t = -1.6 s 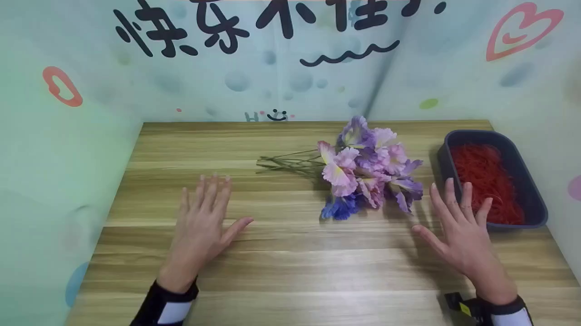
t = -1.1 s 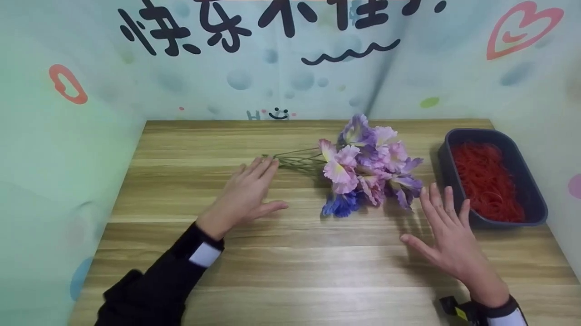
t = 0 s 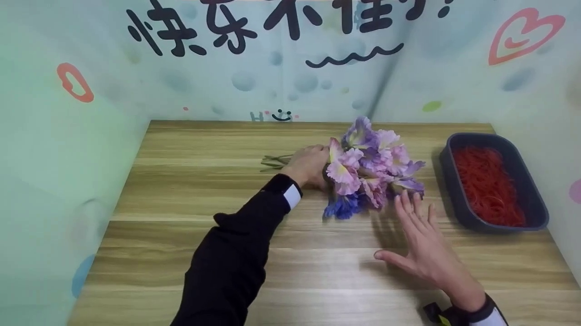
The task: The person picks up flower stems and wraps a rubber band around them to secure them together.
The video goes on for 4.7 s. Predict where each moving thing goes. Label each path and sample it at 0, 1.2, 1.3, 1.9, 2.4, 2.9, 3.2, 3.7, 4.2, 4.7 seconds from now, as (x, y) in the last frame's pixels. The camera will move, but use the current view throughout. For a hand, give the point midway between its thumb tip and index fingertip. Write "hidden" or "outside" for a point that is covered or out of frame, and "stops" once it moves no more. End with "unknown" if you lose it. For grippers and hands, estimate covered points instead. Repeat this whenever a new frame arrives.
bunch of pink, purple and blue artificial flowers: (352, 168) (372, 155) (372, 152) (364, 135) (324, 126) (280, 151) (276, 154) (267, 149) stops
left hand: (329, 165) (343, 164) (347, 167) (363, 160) (344, 150) (324, 162) (322, 165) (307, 156) (298, 154) (296, 152)
right hand: (384, 218) (339, 223) (339, 224) (347, 220) (354, 204) (355, 181) (356, 174) (350, 174) (350, 198) (347, 200)

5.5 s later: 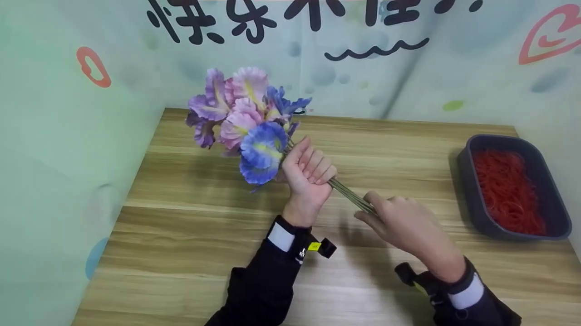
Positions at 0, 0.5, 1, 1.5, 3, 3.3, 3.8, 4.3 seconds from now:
right hand: (361, 206) (422, 172) (504, 161) (495, 165) (508, 171) (524, 158) (535, 150) (525, 146)

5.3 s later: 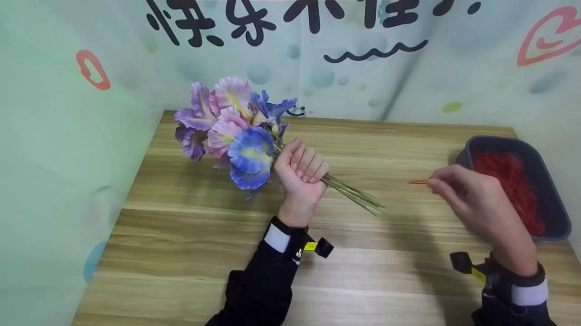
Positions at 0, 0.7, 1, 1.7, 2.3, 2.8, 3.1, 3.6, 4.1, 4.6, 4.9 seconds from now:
bunch of pink, purple and blue artificial flowers: (259, 147) (259, 147) (262, 147) (269, 147) (269, 147) (267, 147) (270, 147) (279, 148) (291, 150) (290, 151) (275, 151)
red rubber band: (418, 182) (395, 202) (387, 202) (375, 199) (372, 193) (373, 201) (377, 207) (374, 204) (369, 198) (366, 198) (358, 200)
left hand: (295, 146) (296, 147) (298, 147) (305, 149) (305, 150) (304, 150) (306, 151) (317, 154) (330, 161) (330, 161) (316, 157)
right hand: (431, 177) (402, 203) (389, 199) (375, 189) (371, 184) (365, 193) (368, 195) (371, 196) (372, 193) (363, 189) (350, 202)

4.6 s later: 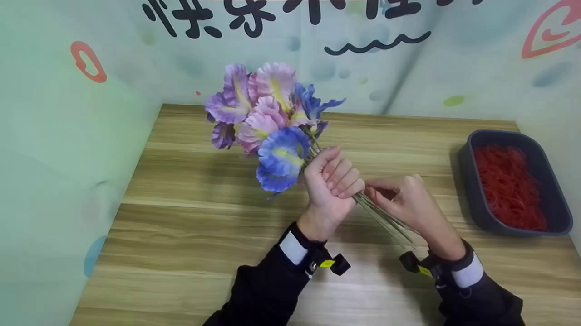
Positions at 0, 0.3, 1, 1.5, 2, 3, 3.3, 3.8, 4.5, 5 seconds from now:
bunch of pink, purple and blue artificial flowers: (290, 145) (274, 145) (253, 148) (250, 148) (251, 147) (258, 145) (262, 146) (267, 143) (272, 142) (273, 143)
red rubber band: (366, 193) (357, 195) (337, 199) (334, 201) (336, 202) (357, 192) (360, 190) (368, 187) stops
left hand: (330, 156) (315, 151) (292, 146) (288, 144) (289, 144) (299, 147) (304, 148) (309, 148) (314, 149) (315, 150)
right hand: (363, 184) (350, 196) (327, 209) (329, 216) (331, 219) (362, 194) (372, 183) (379, 169) (378, 164) (369, 168)

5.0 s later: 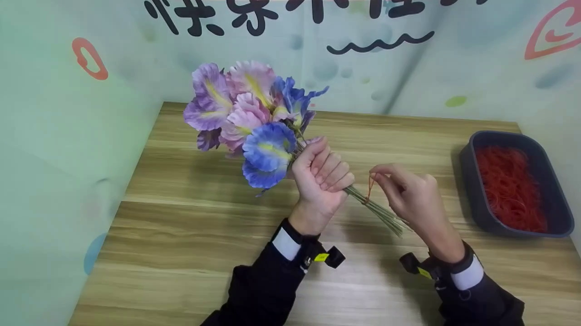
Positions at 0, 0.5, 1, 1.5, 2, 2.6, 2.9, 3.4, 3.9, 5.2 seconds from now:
bunch of pink, purple and blue artificial flowers: (275, 142) (275, 142) (272, 144) (262, 144) (255, 144) (250, 144) (251, 143) (248, 144) (243, 146) (241, 151)
red rubber band: (369, 189) (365, 194) (362, 201) (354, 196) (344, 193) (338, 194) (339, 193) (339, 191) (341, 186) (364, 175)
left hand: (317, 150) (317, 150) (314, 150) (305, 147) (295, 144) (290, 143) (290, 142) (287, 142) (280, 141) (281, 142)
right hand: (371, 168) (360, 174) (353, 187) (333, 194) (330, 200) (328, 205) (330, 206) (333, 203) (341, 199) (391, 175)

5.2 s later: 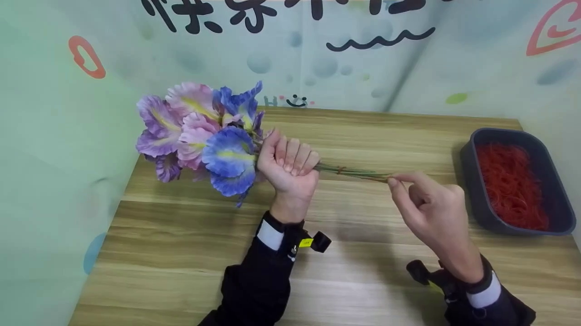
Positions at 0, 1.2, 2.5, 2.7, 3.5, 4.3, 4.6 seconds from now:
bunch of pink, purple and blue artificial flowers: (238, 150) (241, 145) (272, 139) (270, 139) (263, 143) stops
red rubber band: (361, 175) (363, 182) (369, 203) (366, 203) (360, 194) hidden hidden
left hand: (278, 141) (283, 139) (312, 146) (311, 145) (303, 145) stops
right hand: (389, 175) (388, 179) (369, 192) (368, 192) (355, 174) (348, 196) (348, 199)

